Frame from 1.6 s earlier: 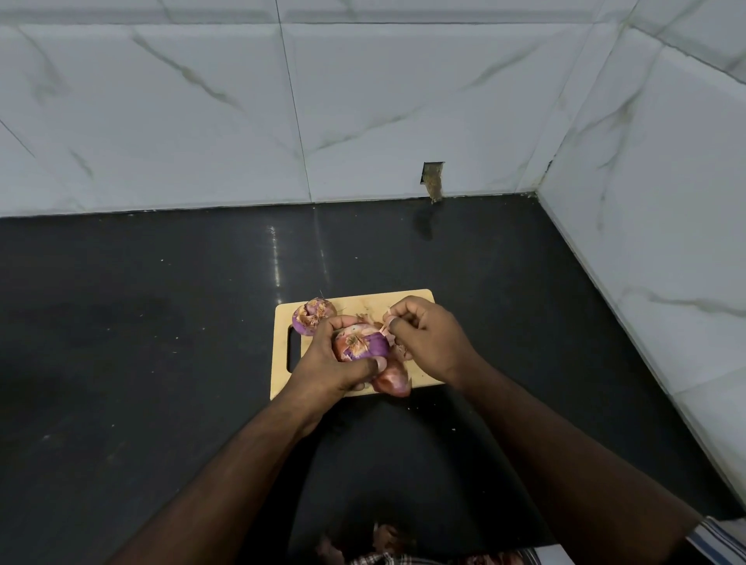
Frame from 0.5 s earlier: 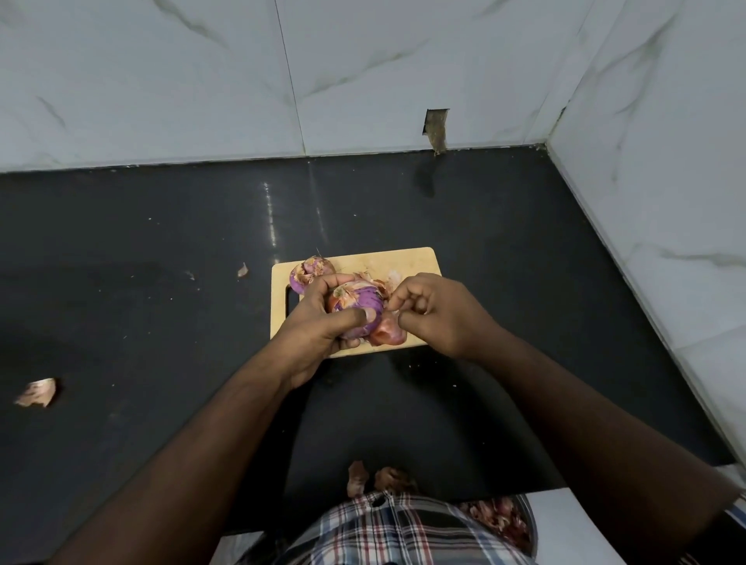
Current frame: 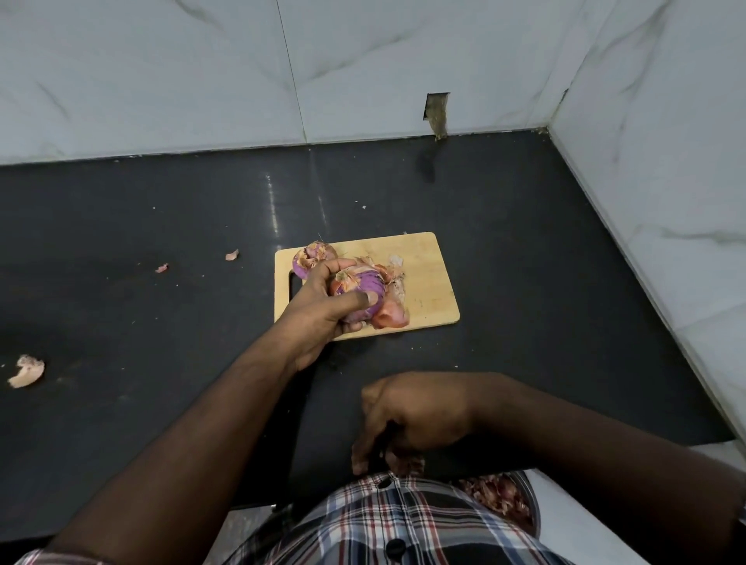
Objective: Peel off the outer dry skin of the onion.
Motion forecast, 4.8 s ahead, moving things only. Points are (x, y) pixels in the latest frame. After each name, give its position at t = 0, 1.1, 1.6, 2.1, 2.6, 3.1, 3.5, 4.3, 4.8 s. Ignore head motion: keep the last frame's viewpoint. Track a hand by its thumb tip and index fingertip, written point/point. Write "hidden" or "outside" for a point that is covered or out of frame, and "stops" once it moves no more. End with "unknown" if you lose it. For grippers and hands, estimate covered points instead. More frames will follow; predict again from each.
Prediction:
large red onion: (359, 292) (349, 285) (348, 278) (351, 285) (355, 286) (357, 289) (358, 290) (355, 281) (359, 283)
dry onion skin pieces: (400, 461) (389, 286) stops
left hand: (375, 298)/(359, 265) (372, 295)/(349, 259) (370, 301)/(355, 251) (365, 317)/(354, 241) (372, 316)/(358, 246) (373, 317)/(360, 249) (373, 322)/(361, 255) (381, 309)/(355, 250) (380, 317)/(362, 255)
right hand: (389, 445)/(350, 446) (395, 289)/(398, 276) (393, 267)/(385, 250) (361, 291)/(348, 260) (372, 289)/(351, 267) (373, 277)/(363, 272) (392, 255)/(386, 258) (376, 278)/(360, 266) (387, 263)/(379, 262)

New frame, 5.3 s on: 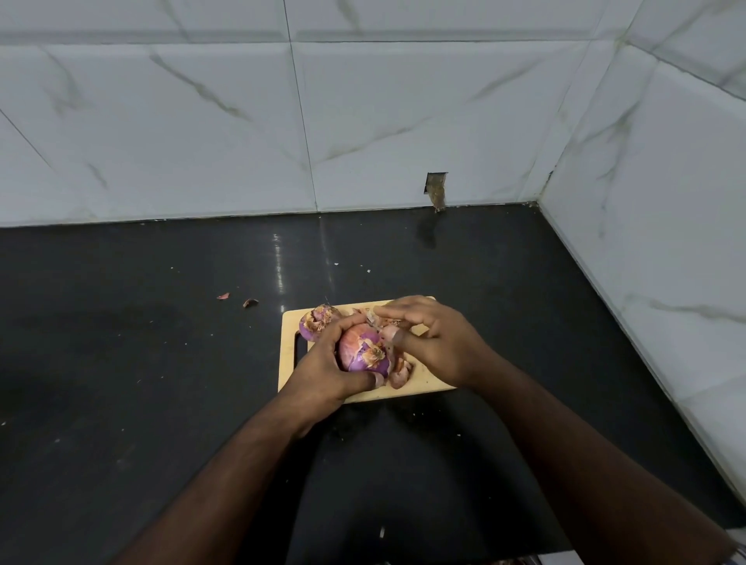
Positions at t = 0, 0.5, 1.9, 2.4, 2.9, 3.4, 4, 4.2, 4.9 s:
large red onion: (364, 350) (365, 351) (348, 351) (366, 334) (380, 336) (379, 339) (376, 340) (377, 340) (368, 341)
dry onion skin pieces: (400, 370) (400, 370) (400, 370) (400, 370) (400, 370) (400, 370) (400, 370) (400, 370) (405, 355)
left hand: (385, 385)/(370, 322) (383, 386)/(366, 325) (366, 380)/(346, 322) (385, 364)/(363, 314) (396, 352)/(370, 313) (389, 349)/(371, 317) (385, 360)/(370, 317) (389, 358)/(372, 314) (375, 351)/(358, 317)
right hand: (390, 331)/(375, 309) (401, 326)/(391, 320) (371, 359)/(368, 333) (366, 360)/(362, 324) (378, 365)/(391, 304) (423, 357)/(426, 309) (394, 348)/(392, 316) (396, 347)/(394, 319) (397, 394)/(401, 369)

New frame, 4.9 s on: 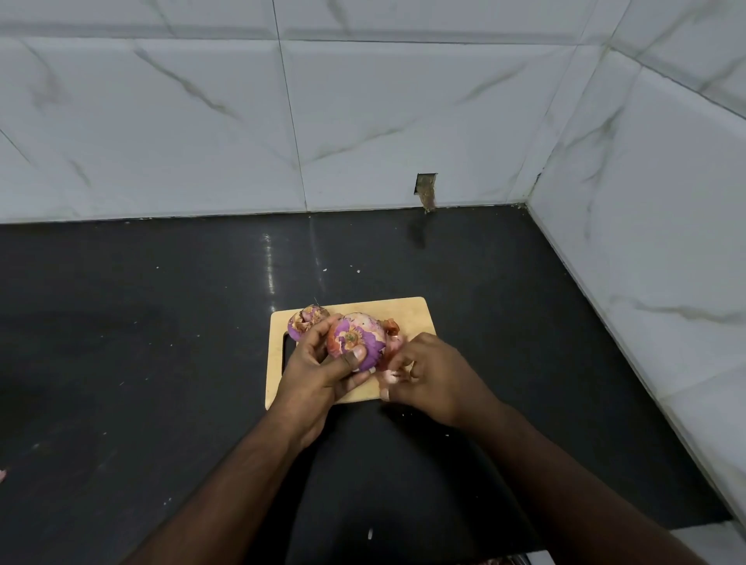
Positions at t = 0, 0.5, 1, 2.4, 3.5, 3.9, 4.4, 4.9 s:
large red onion: (357, 341) (338, 320) (327, 316) (350, 325) (353, 329) (352, 329) (345, 320) (342, 317)
dry onion skin pieces: (392, 355) (380, 344) (372, 343) (378, 353) stops
left hand: (363, 351)/(347, 318) (340, 329)/(332, 303) (331, 322)/(320, 297) (360, 348)/(346, 290) (367, 356)/(352, 293) (368, 353)/(354, 292) (357, 336)/(343, 290) (354, 331)/(339, 287)
right hand: (385, 394)/(389, 370) (391, 361)/(391, 361) (379, 330)/(381, 330) (364, 346)/(356, 290) (378, 333)/(361, 298) (369, 351)/(362, 299) (386, 316)/(381, 303) (384, 311)/(380, 290)

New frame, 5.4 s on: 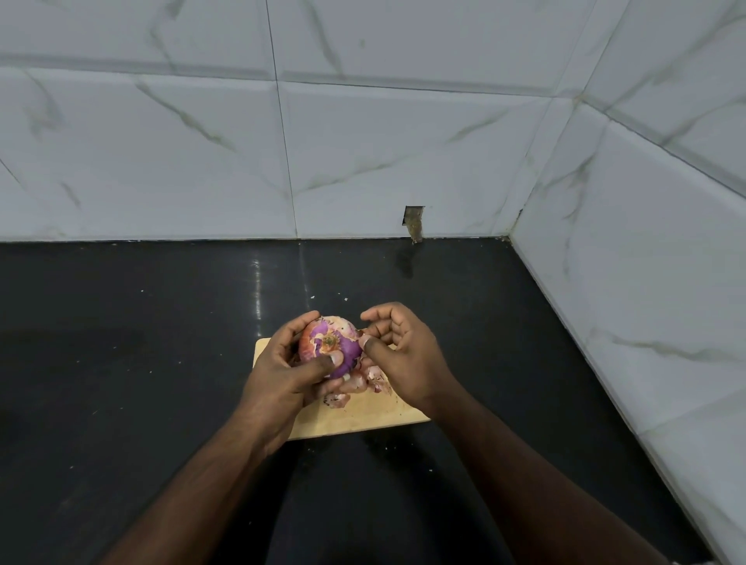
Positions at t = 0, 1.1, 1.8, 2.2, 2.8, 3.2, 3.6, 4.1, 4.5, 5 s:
large red onion: (330, 346) (334, 343) (337, 355) (328, 353) (329, 359) (333, 357) (337, 356) (339, 356) (341, 358) (339, 364)
left hand: (341, 360)/(327, 316) (339, 358)/(329, 316) (337, 365)/(332, 329) (323, 356)/(326, 329) (348, 384)/(334, 330) (361, 386)/(334, 326) (361, 388)/(336, 321) (359, 388)/(337, 322) (361, 393)/(340, 325) (365, 393)/(340, 332)
right hand: (366, 338)/(363, 318) (372, 334)/(366, 313) (374, 351)/(363, 341) (381, 350)/(361, 334) (349, 365)/(336, 327) (348, 366)/(337, 328) (352, 370)/(344, 335) (351, 371)/(342, 335) (350, 364)/(343, 339) (351, 372)/(344, 342)

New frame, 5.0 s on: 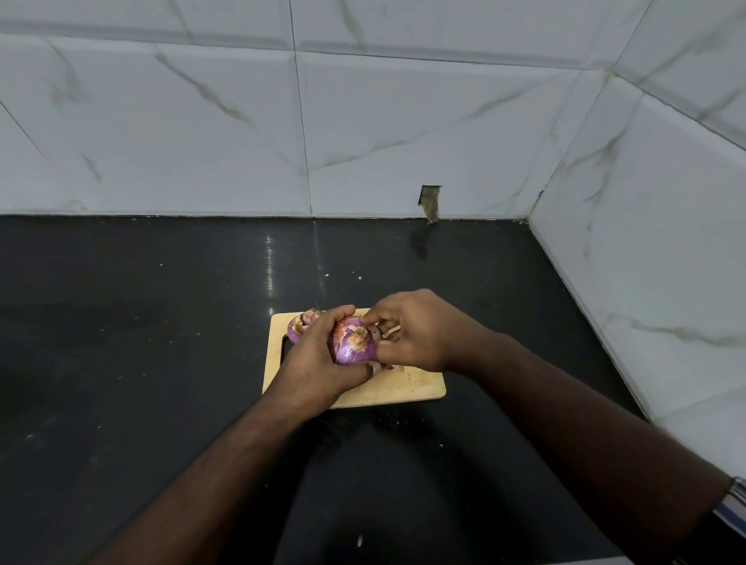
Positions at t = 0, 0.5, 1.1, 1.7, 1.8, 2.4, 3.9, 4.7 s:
left hand: (379, 370)/(354, 309) (371, 365)/(345, 305) (375, 364)/(351, 305) (378, 381)/(361, 309) (375, 382)/(360, 311) (378, 377)/(361, 307) (361, 350)/(360, 307) (352, 321)/(359, 306)
right hand: (366, 348)/(359, 319) (382, 339)/(371, 314) (390, 333)/(384, 315) (365, 350)/(354, 301) (361, 355)/(353, 307) (367, 348)/(355, 310) (378, 347)/(368, 305) (373, 331)/(375, 308)

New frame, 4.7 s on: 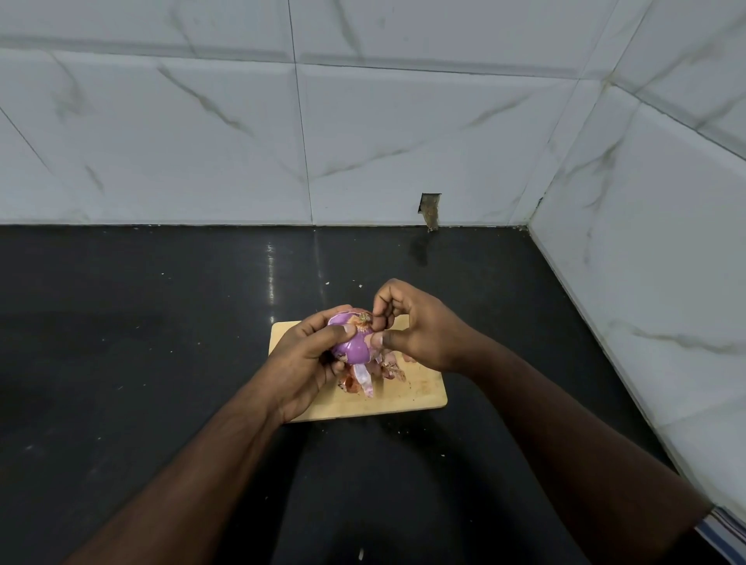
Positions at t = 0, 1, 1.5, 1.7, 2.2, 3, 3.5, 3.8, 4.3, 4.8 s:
large red onion: (352, 337) (341, 328) (338, 324) (339, 325) (337, 333) (322, 328) (345, 337) (354, 339) (356, 346) (358, 345)
left hand: (353, 329)/(360, 315) (359, 322)/(355, 309) (354, 309)/(360, 319) (357, 309)/(362, 325) (346, 301)/(361, 330) (347, 343)/(321, 309) (359, 385)/(345, 289) (352, 388)/(351, 309) (355, 337)/(356, 312) (355, 334)/(359, 311)
right hand: (374, 339)/(375, 317) (371, 339)/(373, 309) (355, 341)/(359, 328) (367, 344)/(363, 335) (373, 340)/(360, 338) (394, 341)/(374, 306) (352, 368)/(344, 302) (356, 379)/(352, 307) (344, 387)/(364, 326) (346, 386)/(362, 327)

